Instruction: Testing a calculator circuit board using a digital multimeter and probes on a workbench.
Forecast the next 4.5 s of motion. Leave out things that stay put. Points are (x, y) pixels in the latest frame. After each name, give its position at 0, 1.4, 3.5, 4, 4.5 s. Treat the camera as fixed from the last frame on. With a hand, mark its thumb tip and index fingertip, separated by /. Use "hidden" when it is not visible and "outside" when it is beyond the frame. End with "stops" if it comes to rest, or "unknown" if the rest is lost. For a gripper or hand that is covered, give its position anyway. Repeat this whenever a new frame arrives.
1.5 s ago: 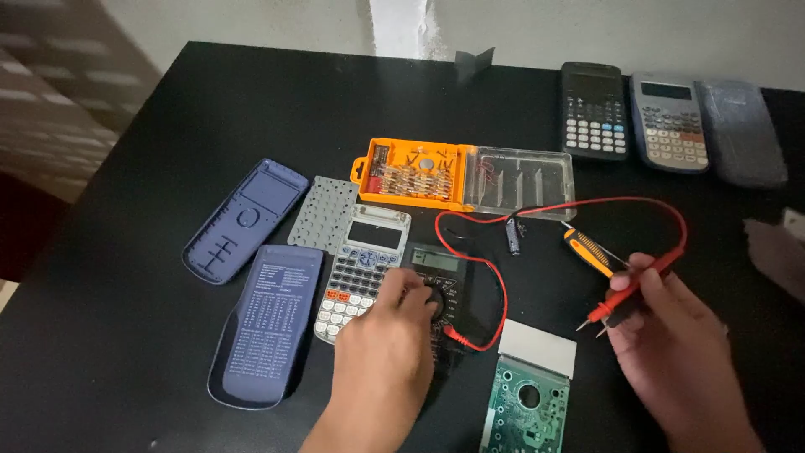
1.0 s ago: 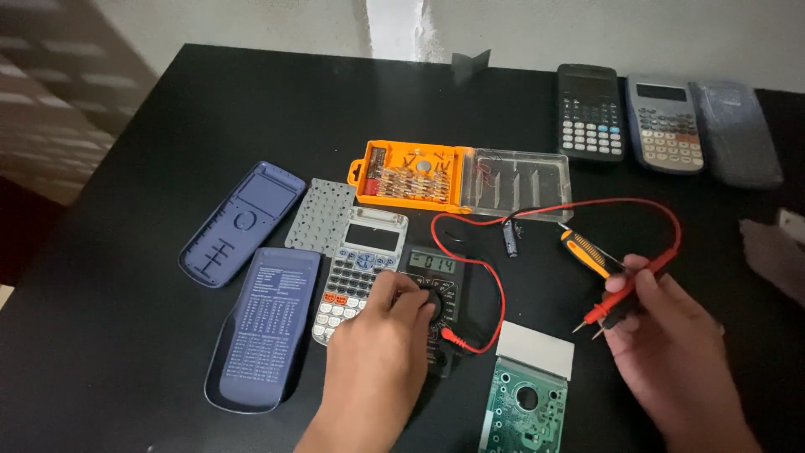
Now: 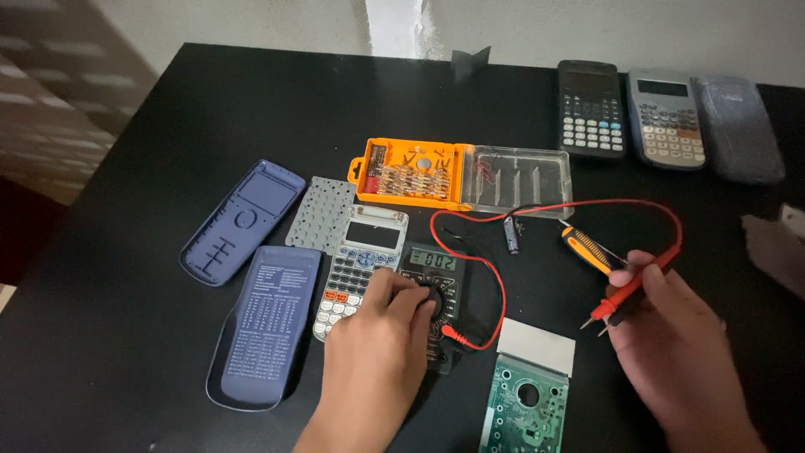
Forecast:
red multimeter probe: (625, 291) (695, 309) hidden hidden (679, 304)
black multimeter probe: (629, 308) hidden hidden hidden (676, 318)
left hand: (428, 307)/(422, 300) (426, 305)/(420, 301) (426, 308)/(416, 304) (427, 307)/(418, 307) (432, 294)/(424, 278)
right hand: (647, 273)/(635, 257) (726, 278)/(711, 257) unknown

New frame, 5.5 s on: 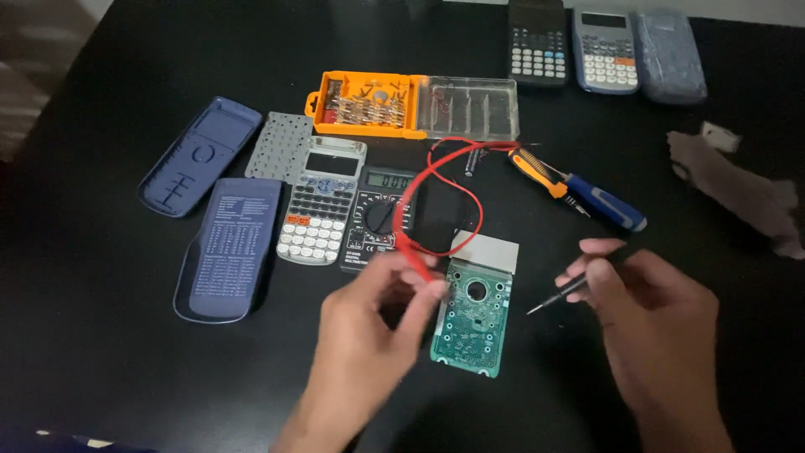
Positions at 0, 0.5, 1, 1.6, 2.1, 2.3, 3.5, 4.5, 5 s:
black multimeter probe: (572, 287) (572, 275) (569, 287) (561, 289) (556, 288) (552, 292) (563, 269) (560, 269) (540, 292)
left hand: (442, 292)/(432, 287) (430, 292)/(405, 249) (434, 295)/(412, 249) (436, 288)/(413, 254) (437, 288)/(412, 254) (438, 292)/(413, 254) (433, 282)/(408, 248) (434, 281)/(409, 246) (436, 272)/(416, 247)
right hand: (589, 272)/(577, 250) (579, 266)/(638, 210) (581, 270)/(629, 212) (563, 278)/(621, 212) (550, 284)/(625, 210) (548, 288)/(618, 210) (560, 259)/(629, 213) (551, 261)/(618, 214) (550, 279)/(617, 230)

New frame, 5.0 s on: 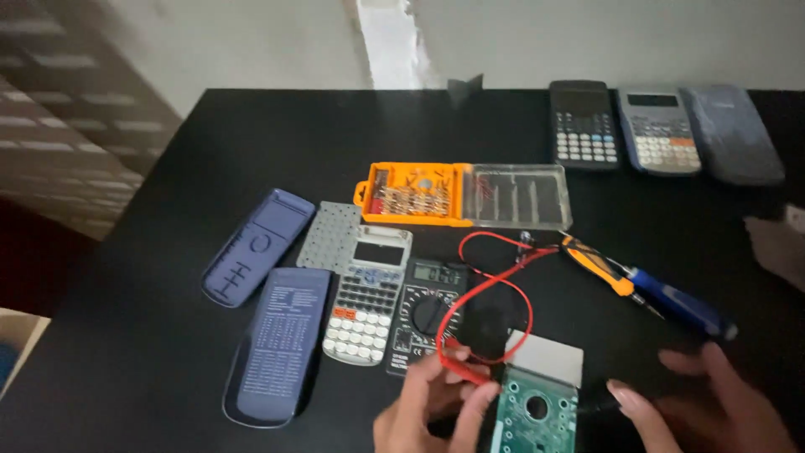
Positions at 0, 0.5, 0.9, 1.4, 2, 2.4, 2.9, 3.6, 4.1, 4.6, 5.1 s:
right hand: (621, 390)/(699, 338) (617, 385)/(662, 354) (618, 389)/(663, 359) (631, 376)/(670, 331) (628, 396)/(666, 344) (622, 392)/(665, 347) (628, 367)/(676, 325) (628, 375)/(681, 334) (620, 389)/(676, 354) (621, 390)/(674, 354) (627, 389)/(675, 352)

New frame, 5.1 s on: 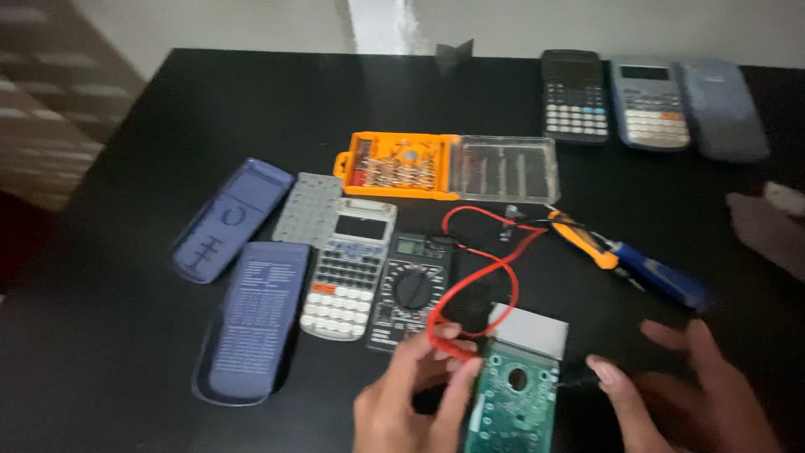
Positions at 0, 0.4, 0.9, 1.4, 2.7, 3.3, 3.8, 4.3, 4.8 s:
red multimeter probe: (455, 351) (617, 366) (717, 411) (694, 390) (426, 357) (433, 356) (435, 354) stops
black multimeter probe: (586, 380) (630, 399) hidden hidden (596, 278) stops
left hand: (473, 360)/(458, 333) (601, 379)/(587, 348) (739, 452)/(681, 432) (718, 423)/(666, 394) (457, 368)/(451, 343) (464, 369)/(451, 349) (465, 369)/(450, 346) (464, 366)/(453, 348) (462, 362)/(455, 338)
right hand: (602, 362)/(650, 326) (678, 360)/(716, 330) outside outside (628, 367)/(617, 358) (581, 379)/(597, 367) (574, 382)/(586, 373) (575, 379)/(580, 374) (577, 384)/(571, 372)

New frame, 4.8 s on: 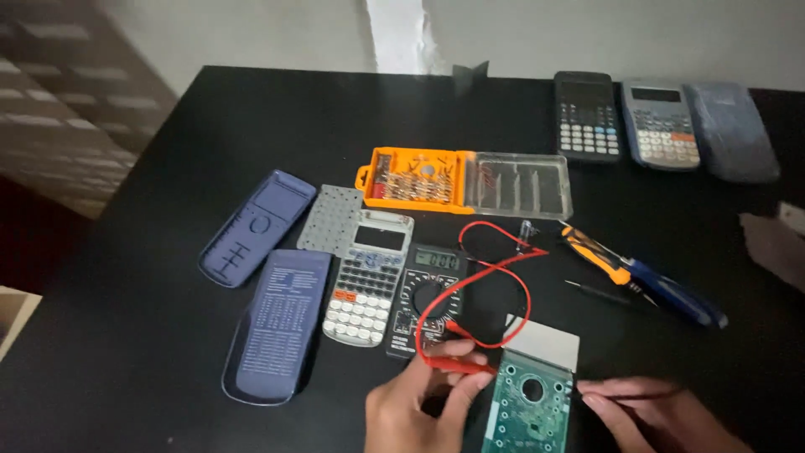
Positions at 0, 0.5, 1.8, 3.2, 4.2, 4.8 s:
red multimeter probe: (458, 366) (460, 368) (464, 369) (603, 275) (598, 276) (611, 291)
black multimeter probe: (606, 294) (606, 294) (606, 294) (649, 313) (646, 318) (654, 324)
left hand: (480, 376)/(473, 352) (479, 377)/(474, 341) (483, 369)/(481, 342) (595, 298)/(591, 300) (597, 310)/(592, 306) (614, 320)/(600, 312)
right hand: (592, 403)/(586, 390) (611, 420)/(586, 391) (580, 389)/(576, 371) (755, 326)/(759, 307) (746, 326)/(747, 308) (724, 323)/(695, 299)

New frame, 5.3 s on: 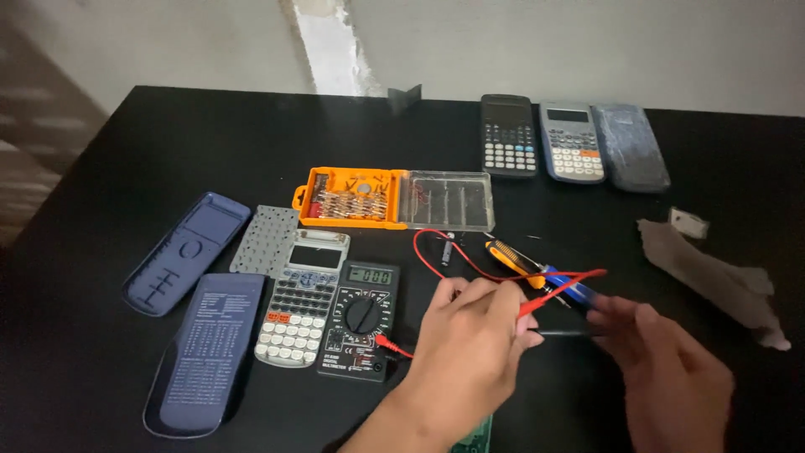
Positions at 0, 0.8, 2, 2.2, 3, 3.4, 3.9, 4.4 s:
red multimeter probe: (528, 307) (505, 278) (337, 286) (339, 286) (302, 298) (542, 422) (513, 389) (449, 365)
black multimeter probe: (558, 333) (538, 330) hidden hidden (562, 345) (550, 384) (535, 428) (556, 398)
left hand: (530, 329)/(518, 322) (520, 319)/(482, 309) (352, 323)/(337, 315) (347, 321)/(335, 317) (366, 323)/(324, 340) outside/(525, 451) (546, 444)/(516, 418) (490, 401)/(451, 404)
right hand: (640, 308)/(614, 299) (651, 281)/(629, 278) (407, 301)/(389, 289) (412, 300)/(391, 285) (564, 275)/(534, 296) (636, 333)/(642, 368) (633, 345)/(604, 330) (572, 368)/(547, 376)

